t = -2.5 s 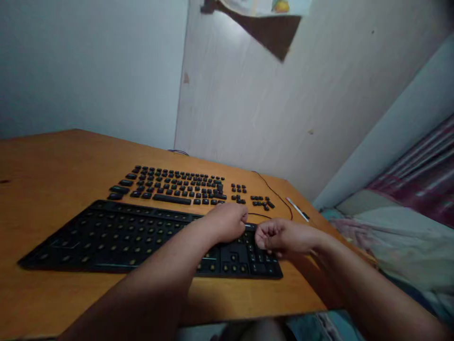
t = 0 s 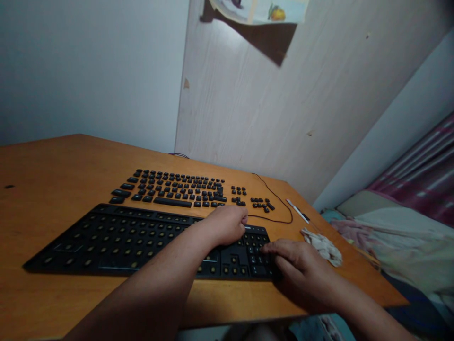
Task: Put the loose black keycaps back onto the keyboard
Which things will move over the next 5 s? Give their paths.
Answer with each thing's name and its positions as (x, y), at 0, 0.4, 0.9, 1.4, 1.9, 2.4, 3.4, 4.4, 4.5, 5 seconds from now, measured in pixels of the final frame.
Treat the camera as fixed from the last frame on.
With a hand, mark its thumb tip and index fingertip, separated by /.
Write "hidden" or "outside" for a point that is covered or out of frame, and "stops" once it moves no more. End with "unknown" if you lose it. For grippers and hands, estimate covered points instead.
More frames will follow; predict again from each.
small black keycap: (267, 209) (267, 209) (267, 209) (264, 208) (265, 210) (269, 247) (268, 250) (265, 246) (265, 246) (266, 250)
right hand: (276, 261)/(259, 257) (280, 223)/(274, 221) (270, 212)/(268, 213) (267, 212)/(267, 215) (264, 212)/(268, 214) (270, 257)/(273, 250) (272, 255)/(272, 255) (265, 254)/(265, 246) (265, 253)/(266, 243) (277, 248)/(275, 246)

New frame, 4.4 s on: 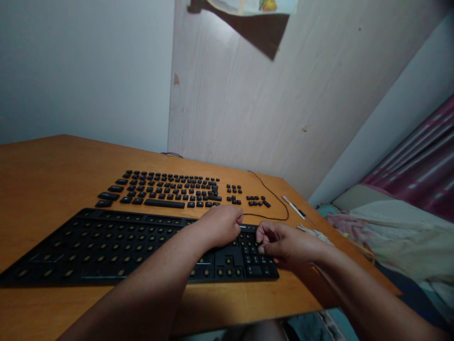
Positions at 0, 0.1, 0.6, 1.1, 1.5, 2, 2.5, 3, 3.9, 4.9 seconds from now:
long black keycap: hidden hidden hidden hidden hidden (266, 203) (265, 203) (266, 209) (265, 242) (264, 245)
right hand: (261, 253)/(261, 245) (261, 252)/(262, 242) (273, 247)/(270, 244) (274, 247)/(271, 247) (275, 246)/(273, 247) (279, 209)/(280, 209) (266, 203)/(268, 202) (267, 208)/(265, 207) (266, 243)/(267, 243) (263, 242)/(268, 247)

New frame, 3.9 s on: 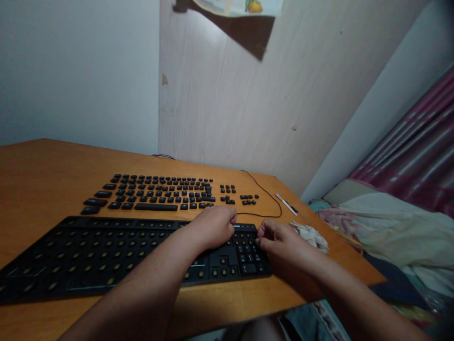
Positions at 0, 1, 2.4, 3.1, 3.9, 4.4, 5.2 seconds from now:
right hand: (260, 241)/(261, 241) (257, 240)/(262, 245) (259, 237)/(261, 246) (258, 234)/(262, 246) (258, 234)/(261, 243) (259, 237)/(261, 245) (270, 239)/(266, 239)

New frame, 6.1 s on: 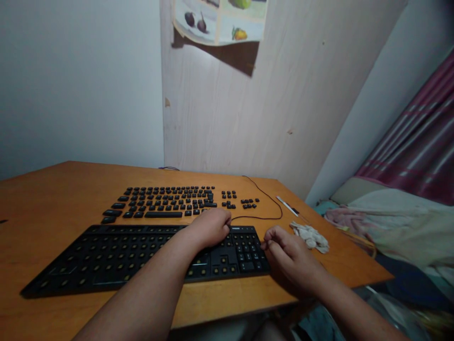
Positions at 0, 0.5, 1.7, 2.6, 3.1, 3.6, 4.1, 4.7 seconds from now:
small black keycap: (245, 207) (245, 207) (245, 206) (246, 208) (237, 235) (237, 238) stops
left hand: (224, 227)/(227, 229) (223, 228)/(227, 230) (224, 228)/(226, 231) (224, 228)/(227, 231) (226, 228)/(228, 230) (227, 228)/(229, 230) (230, 230)/(229, 231) (234, 234)/(228, 230)
right hand: (272, 242)/(267, 245) (271, 218)/(269, 219) (246, 207)/(243, 204) (247, 210)/(248, 213) (244, 243)/(240, 243) (243, 246)/(244, 245) stops

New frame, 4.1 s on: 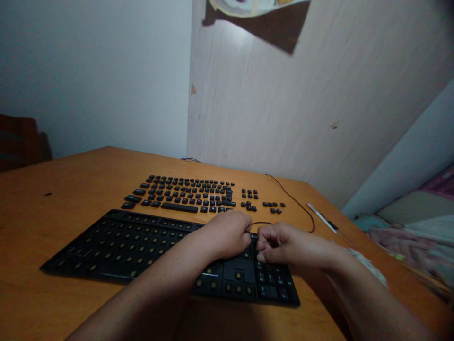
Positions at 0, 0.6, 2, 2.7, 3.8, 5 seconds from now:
left hand: (249, 236)/(247, 237) (253, 242)/(246, 235) (255, 254)/(246, 234) (249, 244)/(246, 234) (250, 246)/(245, 235) (252, 251)/(244, 233)
right hand: (262, 262)/(268, 256) (261, 262)/(267, 254) (265, 259)/(267, 257) (261, 252)/(270, 249) (261, 252)/(269, 248) (271, 210)/(269, 210)

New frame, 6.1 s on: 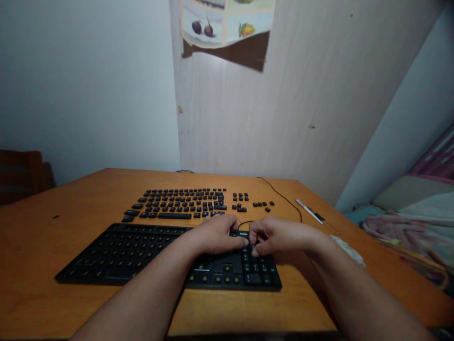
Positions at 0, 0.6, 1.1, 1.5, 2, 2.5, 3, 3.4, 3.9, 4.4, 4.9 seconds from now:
small black keycap: (267, 209) (267, 209) (267, 209) (267, 209) (267, 209) (267, 209) (267, 209) (267, 209) (267, 209) (269, 211) (251, 217)
left hand: (246, 242)/(236, 234) (251, 248)/(237, 234) (252, 248)/(237, 234) (254, 248)/(237, 234) (249, 242)/(236, 235) (244, 242)/(236, 235) stops
right hand: (258, 257)/(256, 249) (257, 246)/(259, 249) (257, 249)/(261, 247) (259, 249)/(261, 247) (260, 249)/(260, 247) (258, 251)/(265, 245) (258, 251)/(265, 245) (259, 238)/(267, 236) (274, 207)/(272, 206) (268, 213)/(267, 213) (267, 233)/(265, 235)

